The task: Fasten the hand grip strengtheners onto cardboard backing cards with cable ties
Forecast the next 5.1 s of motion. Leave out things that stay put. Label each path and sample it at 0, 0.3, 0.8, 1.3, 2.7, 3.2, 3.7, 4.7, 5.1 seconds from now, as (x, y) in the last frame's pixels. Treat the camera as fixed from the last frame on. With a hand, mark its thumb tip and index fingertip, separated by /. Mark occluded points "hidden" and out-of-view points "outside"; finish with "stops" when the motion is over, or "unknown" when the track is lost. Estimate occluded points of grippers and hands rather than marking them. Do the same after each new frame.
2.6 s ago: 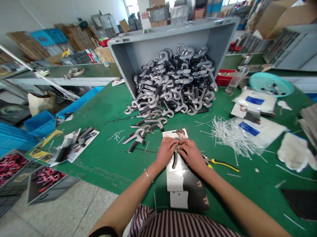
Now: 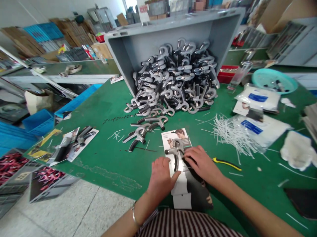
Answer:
grey and black hand grip strengthener: (178, 150) (178, 149) (179, 147) (179, 148) (181, 147) (182, 151) (187, 155) (186, 155) (172, 138)
printed cardboard backing card: (179, 151) (179, 151) (179, 151) (179, 151) (182, 149) (182, 155) (185, 156) (184, 157) (173, 140)
yellow-handled cutting pliers: (216, 161) (216, 161) (216, 161) (216, 161) (216, 161) (216, 161) (208, 168) (200, 160) (201, 173)
white cable tie: (177, 149) hidden hidden hidden hidden (181, 149) (187, 152) (186, 153) hidden
white cable tie: (181, 171) (176, 162) (176, 159) (178, 160) (176, 161) (176, 164) (180, 169) (178, 170) (175, 157)
left hand: (181, 170)/(173, 160) (172, 163)/(172, 161) (174, 161)/(176, 161) (176, 162)/(177, 161) (171, 161)/(171, 157) (174, 155)/(173, 150) (176, 152)/(175, 151) (181, 151)/(177, 150) (166, 140)/(163, 141)
right hand: (186, 157)/(184, 158) (181, 165)/(181, 168) (179, 159)/(180, 159) (183, 159)/(185, 163) (187, 162)/(187, 163) (224, 172)/(219, 161) (213, 176)/(204, 165) (206, 163)/(203, 160) (199, 182)/(192, 178)

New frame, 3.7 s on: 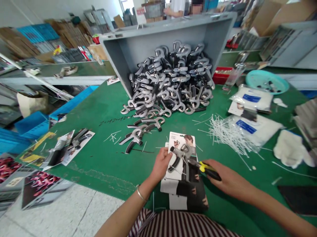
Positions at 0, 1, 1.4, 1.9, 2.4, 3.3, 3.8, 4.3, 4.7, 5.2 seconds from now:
grey and black hand grip strengthener: (184, 155) (183, 155) (169, 138) (159, 132) (157, 133) (104, 142) (60, 147) stops
printed cardboard backing card: (181, 157) (181, 157) (169, 141) (156, 132) (155, 134) (101, 145) (61, 149) stops
yellow-handled cutting pliers: (204, 168) (196, 160) (196, 173) (180, 166) (178, 166) (205, 161) (214, 158) stops
printed cardboard backing card: hidden hidden hidden hidden hidden (176, 161) (176, 161) (177, 140) (177, 141) (177, 135)
stack of printed backing cards: (186, 191) (186, 191) (186, 191) (186, 191) (186, 191) (186, 191) (186, 191) (184, 140) (187, 131) (187, 131)
white cable tie: (176, 170) (175, 170) (171, 158) (164, 153) (162, 154) hidden hidden hidden hidden hidden
left hand: (173, 152)/(172, 151) (177, 152)/(173, 150) (162, 141)/(159, 142) (152, 139)/(148, 138) (150, 140)/(146, 139) (89, 144)/(89, 146) (154, 162)/(151, 154) (179, 163)/(185, 152) (169, 142)/(165, 144) (168, 138)/(164, 139)
right hand: (209, 176)/(200, 165) (202, 163)/(199, 160) (195, 182)/(188, 179) (179, 172)/(179, 156) (177, 171)/(178, 155) (199, 168)/(198, 163) (211, 161)/(212, 154) (186, 161)/(185, 148) (213, 121)/(211, 122) (212, 100)/(210, 98)

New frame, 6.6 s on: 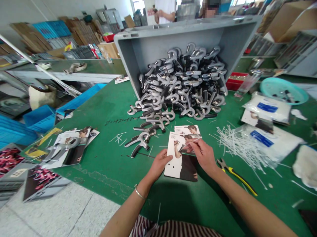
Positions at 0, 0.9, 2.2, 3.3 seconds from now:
printed cardboard backing card: (182, 157) (180, 155) (183, 150) (185, 158)
white cable tie: (191, 140) (190, 156) (189, 145) (190, 148)
left hand: (174, 157)/(174, 153) (173, 155)/(173, 151) (179, 150)/(179, 151) (180, 157)/(181, 154)
right hand: (191, 144)/(188, 144) (190, 159)/(186, 158) (189, 146)/(186, 147) (190, 148)/(188, 150)

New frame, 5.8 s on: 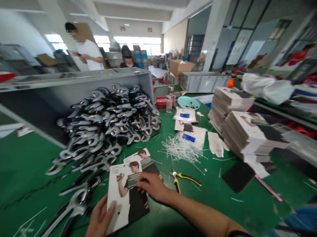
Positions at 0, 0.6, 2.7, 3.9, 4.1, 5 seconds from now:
printed cardboard backing card: (127, 196) (129, 193) (142, 187) (146, 201) (146, 200) (144, 210)
white cable tie: (138, 184) hidden hidden (145, 180) (145, 184) (145, 198)
white cable tie: hidden hidden hidden (133, 170) (132, 172) (122, 197)
right hand: (135, 184)/(137, 186) (155, 160)/(156, 160) (144, 171)/(145, 169) (132, 178)/(134, 178) (132, 180)/(135, 181) (131, 190)/(130, 191)

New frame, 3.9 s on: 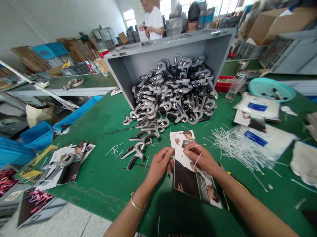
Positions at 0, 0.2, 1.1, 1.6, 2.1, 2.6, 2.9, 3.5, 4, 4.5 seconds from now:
printed cardboard backing card: (196, 178) (195, 177) (190, 183) (188, 185) (185, 190) (183, 161) stops
grey and black hand grip strengthener: hidden hidden hidden hidden hidden (181, 112) (178, 112) (182, 159) (183, 161) (183, 158)
white cable tie: (197, 160) (196, 163) (193, 175) (190, 183) hidden hidden hidden (181, 158) (183, 160) (184, 155)
white cable tie: (195, 146) (193, 148) (180, 164) (177, 167) (174, 163) (185, 174) (187, 176) stops
left hand: (174, 152)/(178, 154) (178, 163)/(176, 163) (174, 170)/(178, 171) (175, 171)/(175, 165) (176, 165)/(175, 164) (174, 168)/(172, 169) (169, 168)/(167, 168) (177, 161)/(179, 157) (182, 155)/(185, 154) (184, 156)/(183, 156)
right hand: (186, 152)/(186, 153) (186, 155)/(185, 155) (181, 162)/(179, 161) (179, 170)/(179, 164) (180, 170)/(180, 170) (183, 115)/(184, 112) (180, 116)/(181, 114) (193, 175)/(191, 165) (186, 167)/(185, 169) (186, 159)/(186, 162)

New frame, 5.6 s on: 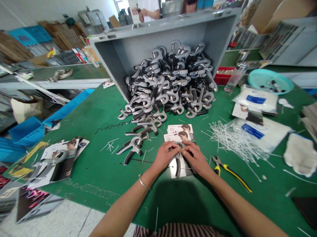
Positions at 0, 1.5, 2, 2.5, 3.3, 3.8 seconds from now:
white cable tie: (183, 169) (183, 169) (183, 169) (180, 165) (174, 166) (178, 166)
right hand: (183, 152)/(181, 153) (185, 152)/(181, 150) (187, 153)/(182, 151) (185, 172)/(181, 167) (180, 166)/(177, 167) (184, 165)/(185, 168)

